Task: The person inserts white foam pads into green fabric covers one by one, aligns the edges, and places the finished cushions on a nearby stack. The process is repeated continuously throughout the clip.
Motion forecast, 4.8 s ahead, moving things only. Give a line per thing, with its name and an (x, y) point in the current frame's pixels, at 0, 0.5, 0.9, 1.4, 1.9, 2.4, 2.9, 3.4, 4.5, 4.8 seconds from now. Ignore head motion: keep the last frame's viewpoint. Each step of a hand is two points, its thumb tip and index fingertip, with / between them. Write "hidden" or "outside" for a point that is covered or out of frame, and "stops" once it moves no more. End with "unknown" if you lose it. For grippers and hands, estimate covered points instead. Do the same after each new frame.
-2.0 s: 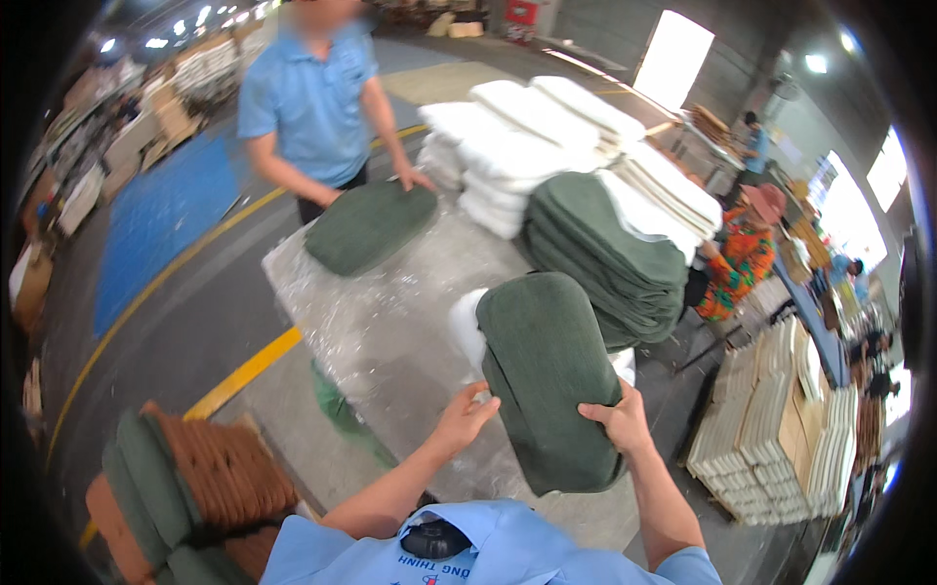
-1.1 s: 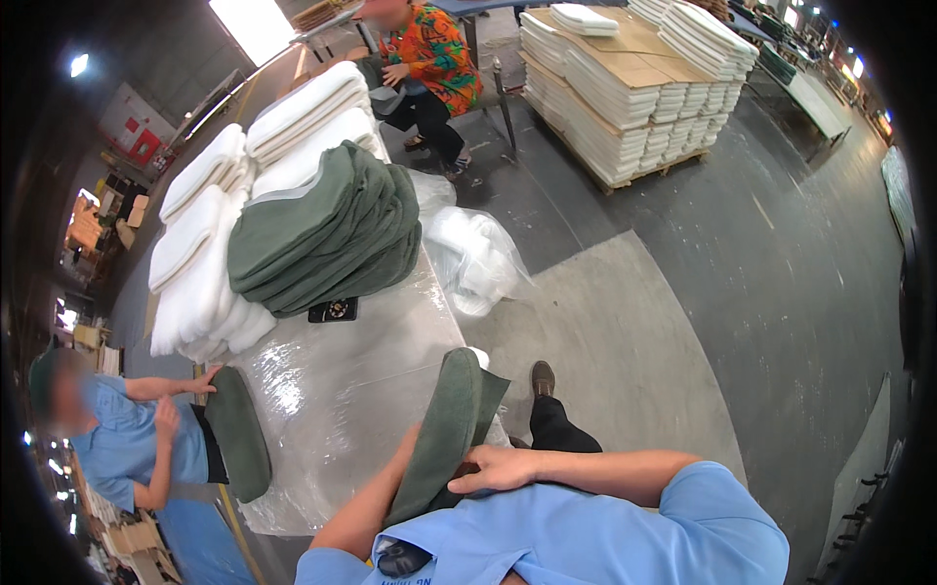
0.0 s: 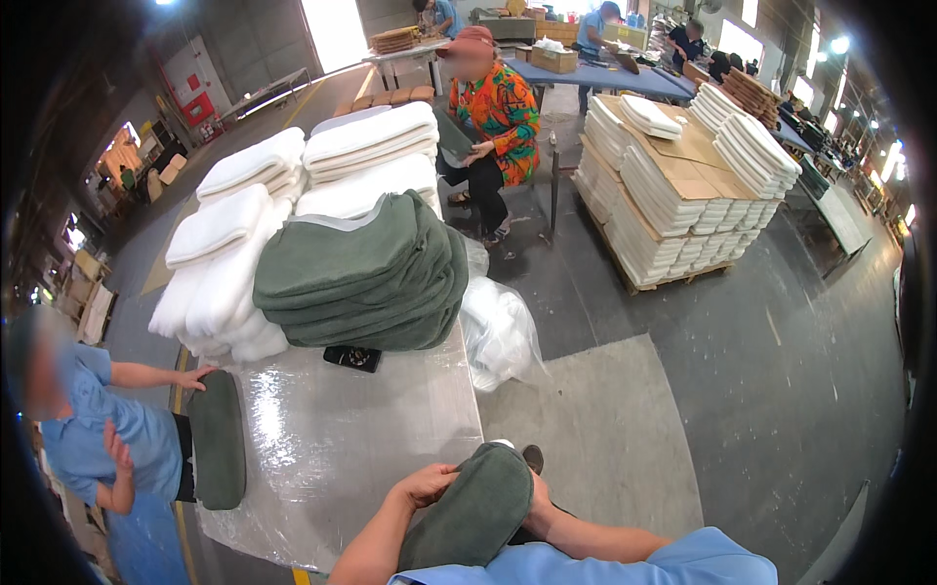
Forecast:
green fabric-covered foam cushion: (471, 507) (474, 507) (488, 507) (503, 513) (503, 518) (503, 513) (507, 522) (502, 541) (518, 554) (523, 555)
left hand: (468, 471)/(476, 475) (472, 471)/(467, 471) (476, 472)/(470, 483) (478, 462)/(479, 470) (491, 455)/(485, 467) (484, 471)/(485, 463) (492, 477)/(494, 470) (498, 490)/(493, 489) (531, 489)/(524, 490) (538, 488)/(527, 495)
right hand: (514, 461)/(500, 463) (519, 452)/(493, 457) (525, 447)/(496, 452) (522, 472)/(497, 478) (512, 487)/(492, 492) (529, 438)/(524, 436) (527, 452)/(527, 452) (526, 470)/(524, 473) (546, 485)/(548, 488) (546, 486)/(547, 491)

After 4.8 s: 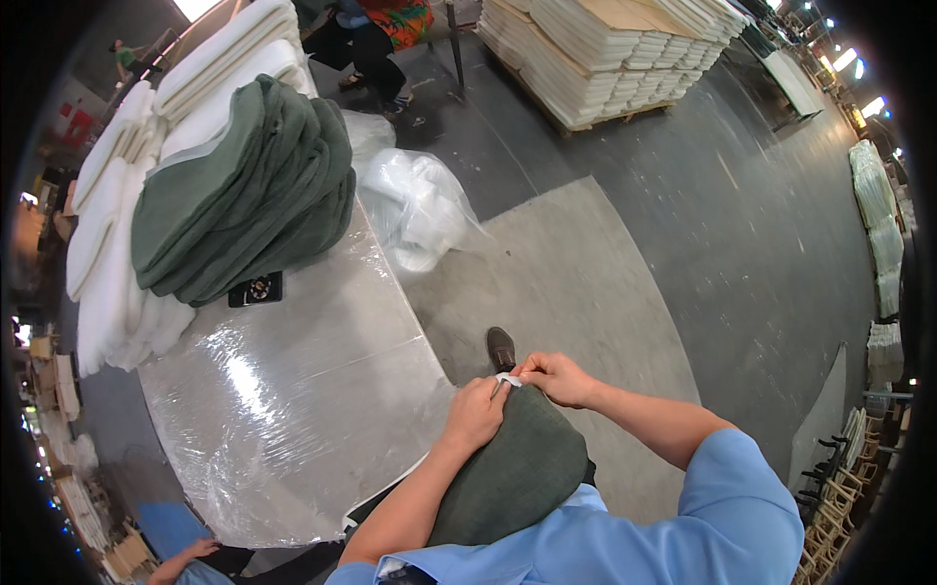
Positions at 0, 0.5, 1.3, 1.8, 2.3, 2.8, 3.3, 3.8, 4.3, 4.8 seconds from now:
green fabric-covered foam cushion: (515, 467) (517, 464) (520, 453) (504, 424) (518, 422) (481, 441) (457, 442) (450, 441) (442, 441) (459, 449)
left hand: (508, 383)/(499, 392) (499, 376)/(487, 392) (498, 361)/(489, 382) (502, 347)/(487, 369) (499, 353)/(490, 369) (493, 357)/(487, 376) (485, 356)/(475, 376) (485, 361)/(481, 381) (480, 357)/(459, 371) (446, 413)/(431, 417)
right hand: (518, 376)/(521, 381) (513, 374)/(514, 382) (504, 367)/(507, 373) (510, 341)/(505, 351) (500, 358)/(497, 369) (499, 355)/(491, 367) (483, 363)/(481, 376) (484, 370)/(488, 376) (481, 371)/(488, 377) (498, 363)/(491, 370)

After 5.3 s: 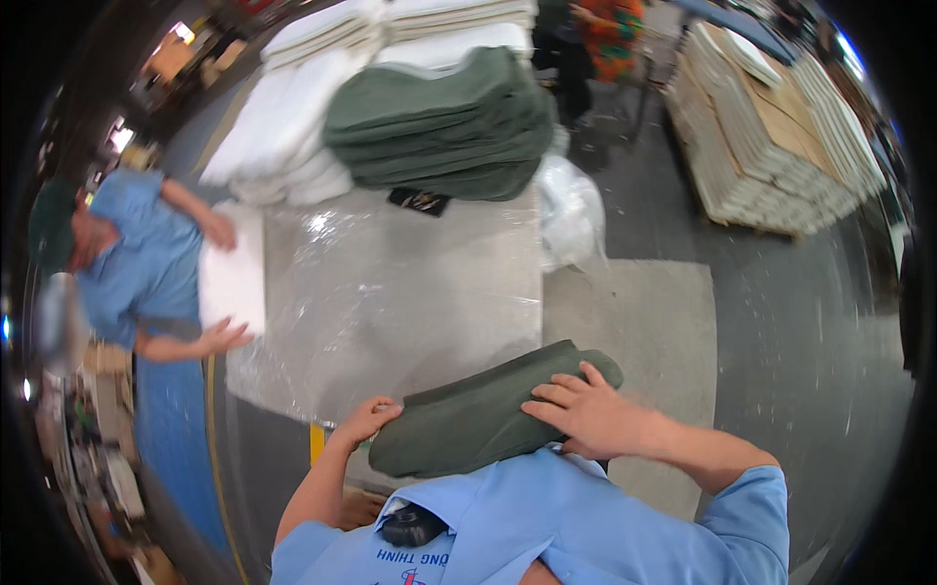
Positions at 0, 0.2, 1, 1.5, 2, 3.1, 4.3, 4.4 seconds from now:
green fabric-covered foam cushion: (486, 412) (482, 410) (395, 290) (448, 378) (476, 391) (498, 400) (501, 411) (508, 420)
left hand: (402, 409)/(397, 405) (383, 421)/(391, 417) (415, 261)/(439, 256) (446, 356)/(453, 367) (520, 334)/(508, 334) (561, 384)/(549, 380) (569, 377)/(558, 382) (568, 375)/(557, 380)
right hand: (569, 433)/(535, 397) (545, 425)/(516, 393) (464, 359)/(482, 299) (512, 371)/(505, 357) (513, 393)/(512, 381) (549, 392)/(538, 388) (565, 376)/(542, 374) (569, 373)/(547, 375)

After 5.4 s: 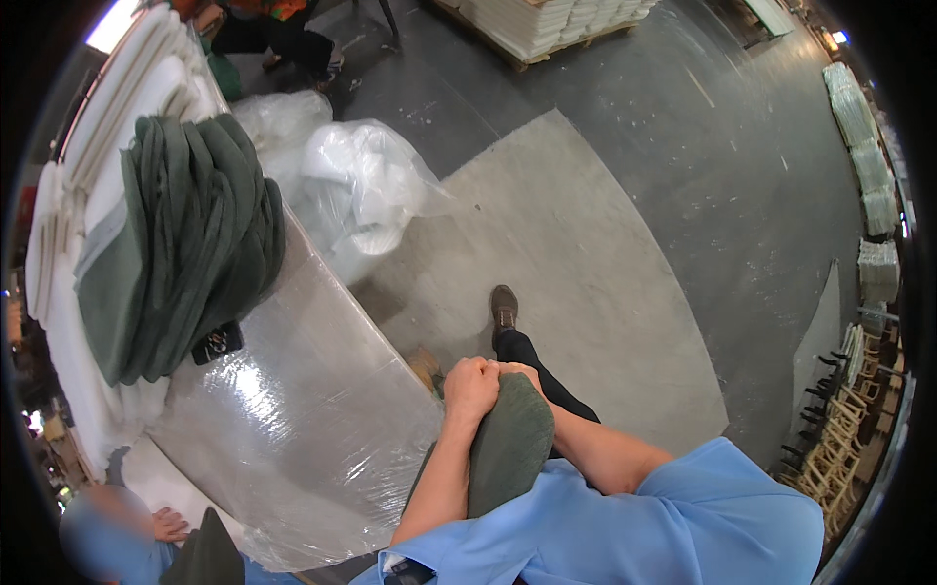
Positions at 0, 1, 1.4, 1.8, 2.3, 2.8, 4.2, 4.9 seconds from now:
green fabric-covered foam cushion: (508, 442) (474, 452) (466, 453) (468, 466) (438, 484) (433, 450) (440, 463) (320, 534)
left hand: (494, 364)/(488, 374) (475, 374)/(470, 385) (462, 371)/(463, 387) (437, 438)/(430, 428) (404, 444)/(414, 447) (408, 460)/(402, 458) (390, 518)/(388, 506) (297, 545)/(285, 524)
right hand: (484, 367)/(487, 379) (473, 363)/(465, 384) (513, 367)/(489, 390) (508, 364)/(506, 409) (394, 402)/(431, 426) (403, 410)/(418, 399) (378, 452)/(365, 428) (368, 533)/(338, 494)

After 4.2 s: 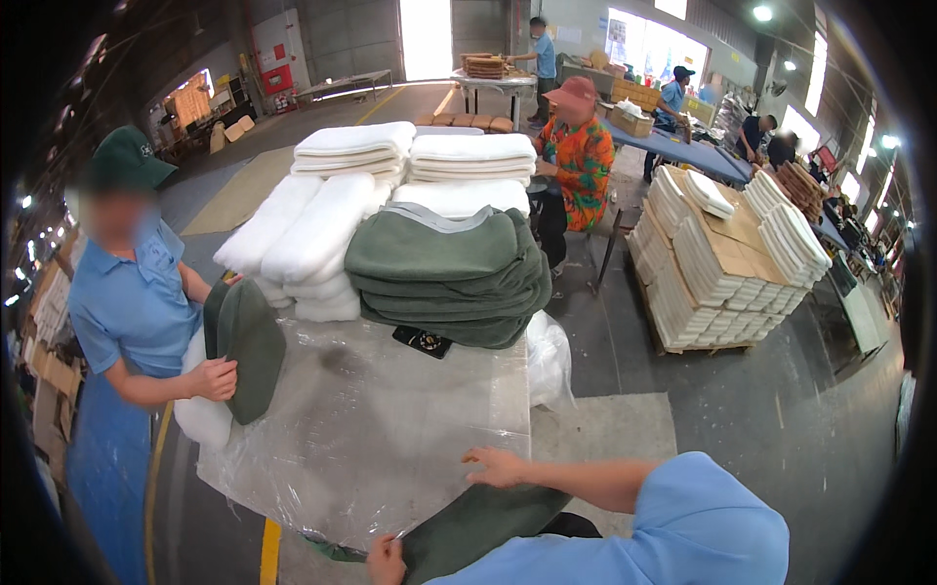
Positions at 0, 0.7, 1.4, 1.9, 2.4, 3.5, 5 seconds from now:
green fabric-covered foam cushion: (480, 526) (451, 456) (488, 473) (489, 501) (496, 501) (514, 504) (526, 538)
left hand: (402, 537)/(402, 532) (352, 473)/(346, 460) (503, 486)/(509, 501) (472, 474)/(459, 475) (508, 471)/(481, 484) (510, 463)/(492, 472) (553, 482)/(545, 485)
right hand: (469, 477)/(465, 463) (496, 470)/(492, 443) (521, 476)/(520, 468) (514, 501)/(506, 497) (541, 474)/(531, 472) (530, 466)/(513, 475) (554, 506)/(537, 513)

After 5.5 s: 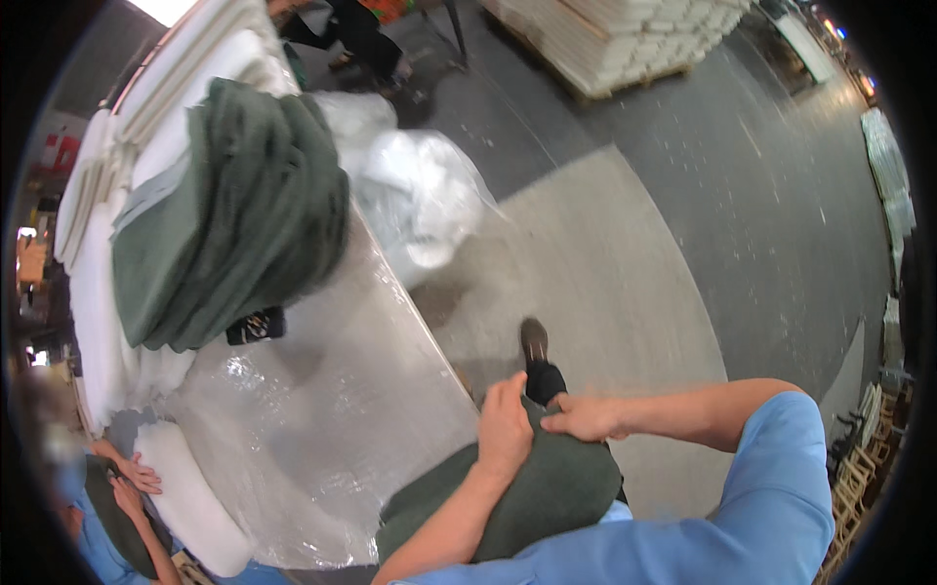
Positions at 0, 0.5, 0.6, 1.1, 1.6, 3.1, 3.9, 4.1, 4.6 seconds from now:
green fabric-covered foam cushion: (520, 490) (502, 469) (484, 476) (469, 491) (478, 475) (365, 475) (393, 475) (401, 485) (390, 503)
left hand: (516, 403)/(520, 374) (414, 450)/(410, 430) (369, 503)/(357, 484) (385, 546)/(405, 537) (418, 530)/(435, 531) (189, 409)/(217, 393) (232, 423)/(248, 393) (258, 456)/(257, 418) (257, 473)/(264, 461)
right hand: (539, 424)/(550, 415) (523, 402)/(537, 381) (526, 402)/(544, 385) (549, 427)/(569, 415) (550, 416)/(554, 401) (517, 541)/(520, 472) (240, 433)/(235, 418) (254, 430)/(252, 422) (261, 446)/(248, 442)

